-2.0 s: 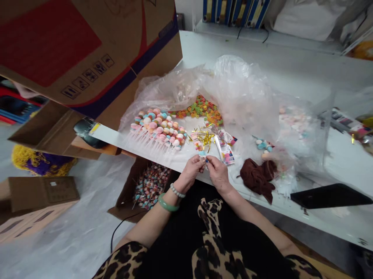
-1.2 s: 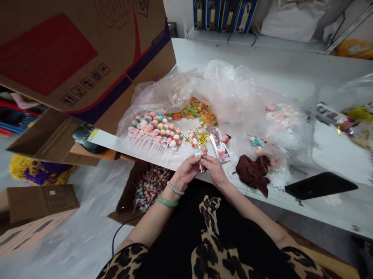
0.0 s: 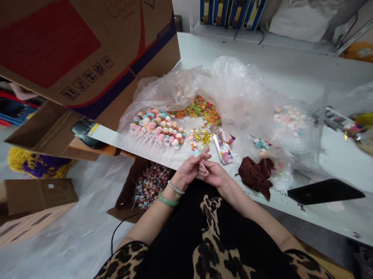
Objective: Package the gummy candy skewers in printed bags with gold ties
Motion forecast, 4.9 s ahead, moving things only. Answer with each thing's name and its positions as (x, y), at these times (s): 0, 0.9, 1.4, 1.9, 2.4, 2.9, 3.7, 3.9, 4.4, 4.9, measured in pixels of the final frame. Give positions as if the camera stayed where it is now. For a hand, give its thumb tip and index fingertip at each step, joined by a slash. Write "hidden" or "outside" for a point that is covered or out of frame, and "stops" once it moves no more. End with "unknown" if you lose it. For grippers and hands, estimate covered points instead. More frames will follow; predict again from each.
bagged candy skewer with blue end: (194, 146) (189, 152) (194, 151) (195, 149) (207, 149) (214, 157) (220, 182) (218, 194) (213, 142) (194, 181)
gold twist tie: hidden hidden hidden (216, 147) (201, 159) (201, 164) (202, 177) (199, 183) hidden hidden
left hand: (203, 156)/(208, 158) (201, 160)/(202, 159) (197, 160)/(197, 164) (194, 160)/(194, 163) (205, 160)/(201, 165) (204, 163)/(201, 171) (206, 176)/(202, 181) (203, 183)/(196, 186) (200, 154)/(205, 157) (198, 162)/(206, 176)
right hand: (200, 159)/(202, 165) (198, 164)/(198, 165) (209, 145)/(209, 149) (216, 152)/(216, 155) (205, 161)/(205, 164) (203, 168)/(200, 159) (204, 179)/(200, 176) (205, 188)/(201, 187) (206, 152)/(207, 157) (198, 167)/(204, 170)

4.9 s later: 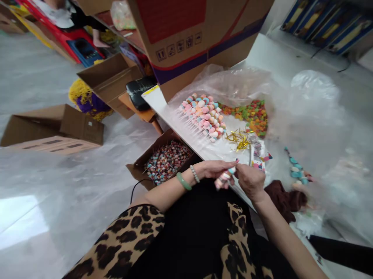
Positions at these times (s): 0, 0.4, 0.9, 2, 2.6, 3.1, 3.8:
white and pink candy skewer: hidden hidden hidden (240, 146) (246, 148) (246, 156) (237, 157)
small round candy topper: hidden hidden hidden hidden (240, 125) (234, 141) (232, 147)
left hand: (239, 162)/(238, 178) (225, 175)/(214, 172) (205, 146)/(201, 148) (227, 110)/(225, 111) (243, 127)/(237, 126) (237, 141)/(234, 139) (236, 143)/(232, 145)
right hand: (236, 167)/(238, 172) (223, 171)/(224, 176) (216, 146)/(214, 147) (239, 156)/(237, 160) (247, 159)/(245, 162) (246, 167)/(244, 170) (242, 171)/(240, 173)

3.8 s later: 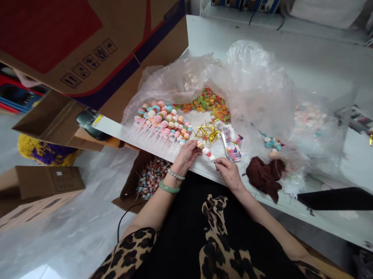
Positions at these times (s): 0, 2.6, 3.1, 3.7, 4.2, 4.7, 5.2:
white and pink candy skewer: (207, 153) (235, 136) (253, 127) (242, 142) (239, 141) (231, 145) (230, 145)
clear printed candy bag: (230, 143) (230, 143) (231, 146) (230, 139) (228, 141) (221, 146) (222, 145)
small round candy topper: (199, 145) (228, 129) (251, 118) (239, 134) (236, 131) (227, 135) hidden
right hand: (217, 165)/(215, 167) (242, 143)/(240, 142) (246, 138)/(248, 140) (237, 156)/(236, 153) (233, 152)/(231, 153) (227, 155)/(227, 158) (226, 152)/(225, 156)

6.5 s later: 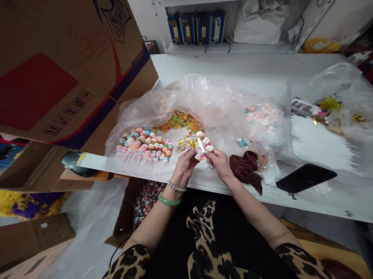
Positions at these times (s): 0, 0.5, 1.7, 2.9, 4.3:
white and pink candy skewer: (206, 144) (199, 156) (193, 160) (192, 162) (191, 158)
clear printed candy bag: (200, 150) (185, 150) (179, 154) (183, 155) (187, 154)
small round candy topper: (200, 136) (191, 151) (186, 155) hidden hidden
left hand: (196, 148)/(194, 150) (179, 143)/(180, 148) (183, 149)/(182, 152) (190, 155)/(190, 159) (196, 157)/(195, 158)
right hand: (207, 153)/(210, 159) (208, 167)/(208, 174) (205, 168)/(203, 173) (201, 173)/(199, 176) (201, 168)/(198, 171)

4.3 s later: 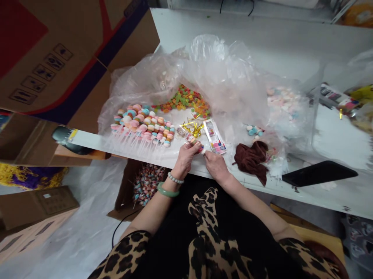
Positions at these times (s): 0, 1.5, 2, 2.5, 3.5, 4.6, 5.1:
left hand: (203, 143)/(201, 145) (195, 137)/(194, 140) (195, 138)/(198, 144) (195, 142)/(194, 147) (200, 151)/(198, 158) (200, 142)/(202, 148) (200, 148)/(200, 157)
right hand: (205, 155)/(202, 158) (200, 151)/(199, 153) (204, 153)/(203, 156) (205, 153)/(205, 156) (204, 152)/(204, 155) (204, 154)/(201, 155) (195, 155)/(196, 165)

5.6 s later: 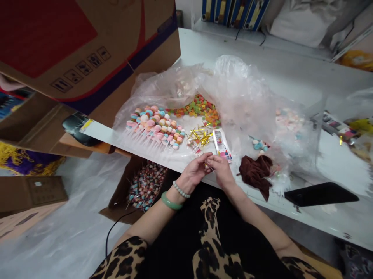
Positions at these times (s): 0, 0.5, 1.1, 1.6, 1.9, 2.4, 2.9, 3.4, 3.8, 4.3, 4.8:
white and pink candy skewer: (196, 148) (206, 140) (185, 135) (185, 138) (185, 141) (198, 158) (209, 208) (221, 166) (199, 191) (183, 186) (225, 149)
clear printed candy bag: (195, 147) (207, 139) (185, 134) (185, 137) (186, 140) (199, 157) (210, 208) (222, 164) (198, 193) (183, 186) (225, 147)
gold twist tie: hidden hidden hidden (204, 128) (201, 137) (191, 168) hidden hidden hidden hidden hidden
small round candy topper: (205, 136) (208, 136) hidden hidden hidden (200, 152) hidden hidden hidden hidden hidden
left hand: (209, 154)/(212, 156) (203, 154)/(203, 161) (184, 145)/(185, 150) (186, 147)/(184, 152) (185, 149)/(184, 155) (198, 168)/(193, 175) (209, 205)/(195, 206) (212, 176)/(213, 175) (210, 194)/(208, 193) (172, 188)/(175, 185) (191, 181)/(194, 179)
right hand: (205, 158)/(204, 166) (199, 144)/(201, 142) (208, 125)/(206, 127) (207, 127)/(205, 129) (202, 139)/(198, 136) (198, 169)/(198, 171) (201, 207)/(202, 208) (213, 173)/(216, 183) (206, 182)/(209, 186) (190, 185)/(195, 188) (230, 151)/(230, 150)

